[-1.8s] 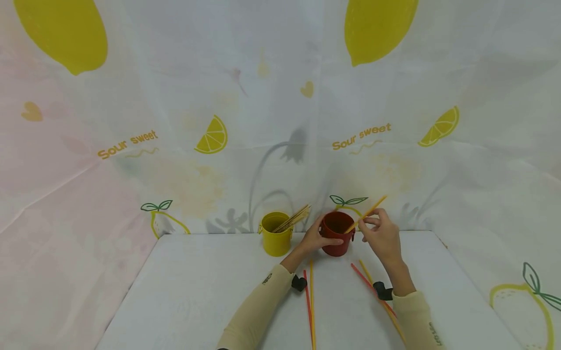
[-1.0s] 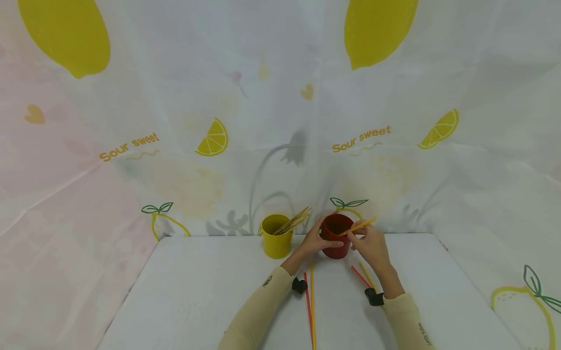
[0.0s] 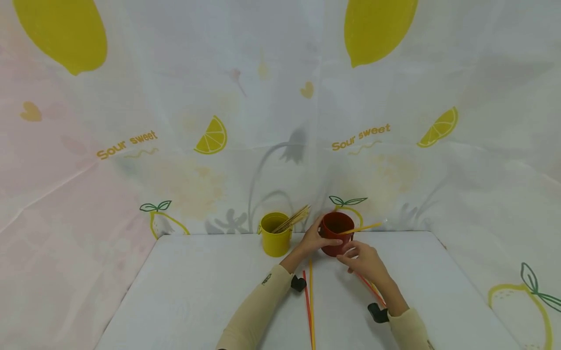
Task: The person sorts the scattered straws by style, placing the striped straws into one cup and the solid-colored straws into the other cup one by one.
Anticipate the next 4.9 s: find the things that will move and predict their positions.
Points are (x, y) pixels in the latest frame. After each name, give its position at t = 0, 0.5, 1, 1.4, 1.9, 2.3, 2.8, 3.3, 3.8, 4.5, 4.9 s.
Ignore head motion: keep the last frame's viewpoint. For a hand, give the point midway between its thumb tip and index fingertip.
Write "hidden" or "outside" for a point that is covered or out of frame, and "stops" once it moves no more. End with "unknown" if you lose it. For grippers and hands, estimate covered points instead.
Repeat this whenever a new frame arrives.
yellow straw: (312, 305) (312, 305) (312, 305) (312, 305) (318, 304) (326, 304) (334, 305) (342, 305) (348, 297) (358, 273) (358, 240)
right hand: (336, 257) (323, 276) (314, 293) (309, 297) (312, 298) (322, 300) (329, 306) (337, 307) (342, 299) (350, 264) (355, 233)

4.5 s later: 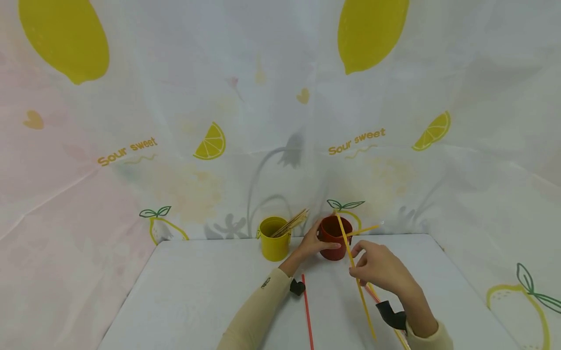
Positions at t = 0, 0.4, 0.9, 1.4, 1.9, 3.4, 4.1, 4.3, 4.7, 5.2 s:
yellow straw: (356, 275) (356, 243) (364, 214) (366, 209) (360, 216) (359, 223) stops
right hand: (348, 266) (352, 235) (361, 215) (363, 212) (354, 220) (352, 234) (348, 246) (344, 256) (335, 274) (322, 290)

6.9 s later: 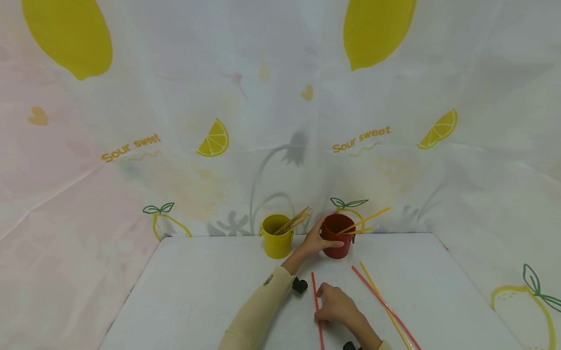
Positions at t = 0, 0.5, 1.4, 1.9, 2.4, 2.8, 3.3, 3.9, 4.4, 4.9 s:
red straw: (317, 312) (327, 312) (340, 305) (345, 288) (348, 263) (356, 238) (365, 227) (373, 225) (363, 226) (361, 228)
right hand: (313, 311) (321, 310) (332, 301) (337, 280) (342, 253) (352, 235) (363, 226) (368, 226) (360, 227) (354, 232)

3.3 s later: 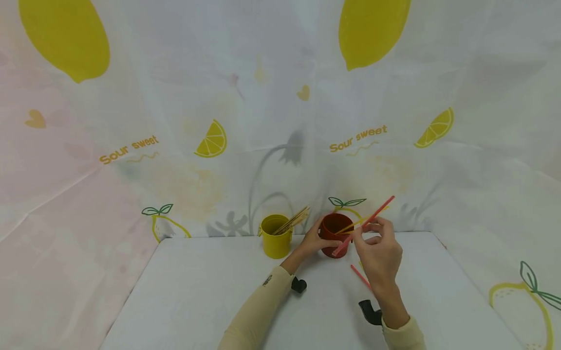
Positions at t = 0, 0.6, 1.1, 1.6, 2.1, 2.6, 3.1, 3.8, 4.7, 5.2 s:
right hand: (361, 225) (366, 225) (358, 226) (352, 231) (346, 234) (345, 233) (348, 234) (352, 256) (360, 278) (369, 288)

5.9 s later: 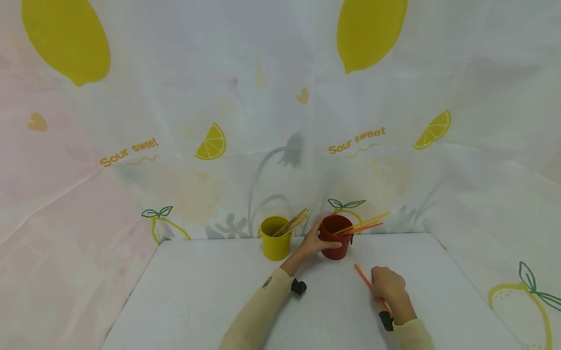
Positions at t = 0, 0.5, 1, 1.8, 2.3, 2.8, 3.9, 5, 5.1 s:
red straw: (386, 304) (387, 303) (384, 298) (378, 277) (376, 265) (368, 238) (374, 216) (358, 223) (358, 223)
right hand: (373, 292) (374, 291) (373, 289) (371, 275) (365, 256) (363, 232) (374, 211) (357, 220) (355, 222)

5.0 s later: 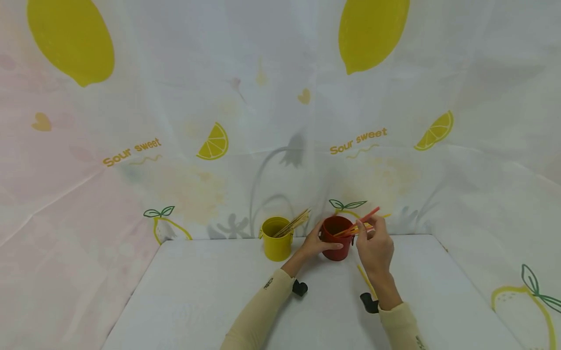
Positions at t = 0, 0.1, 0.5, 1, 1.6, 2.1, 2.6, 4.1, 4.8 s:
red straw: (359, 223) (359, 223) (357, 225) (354, 230) (355, 235) stops
right hand: (358, 221) (356, 222) (354, 224) (348, 233) (346, 236) (348, 242) (352, 254) (370, 297) (373, 300)

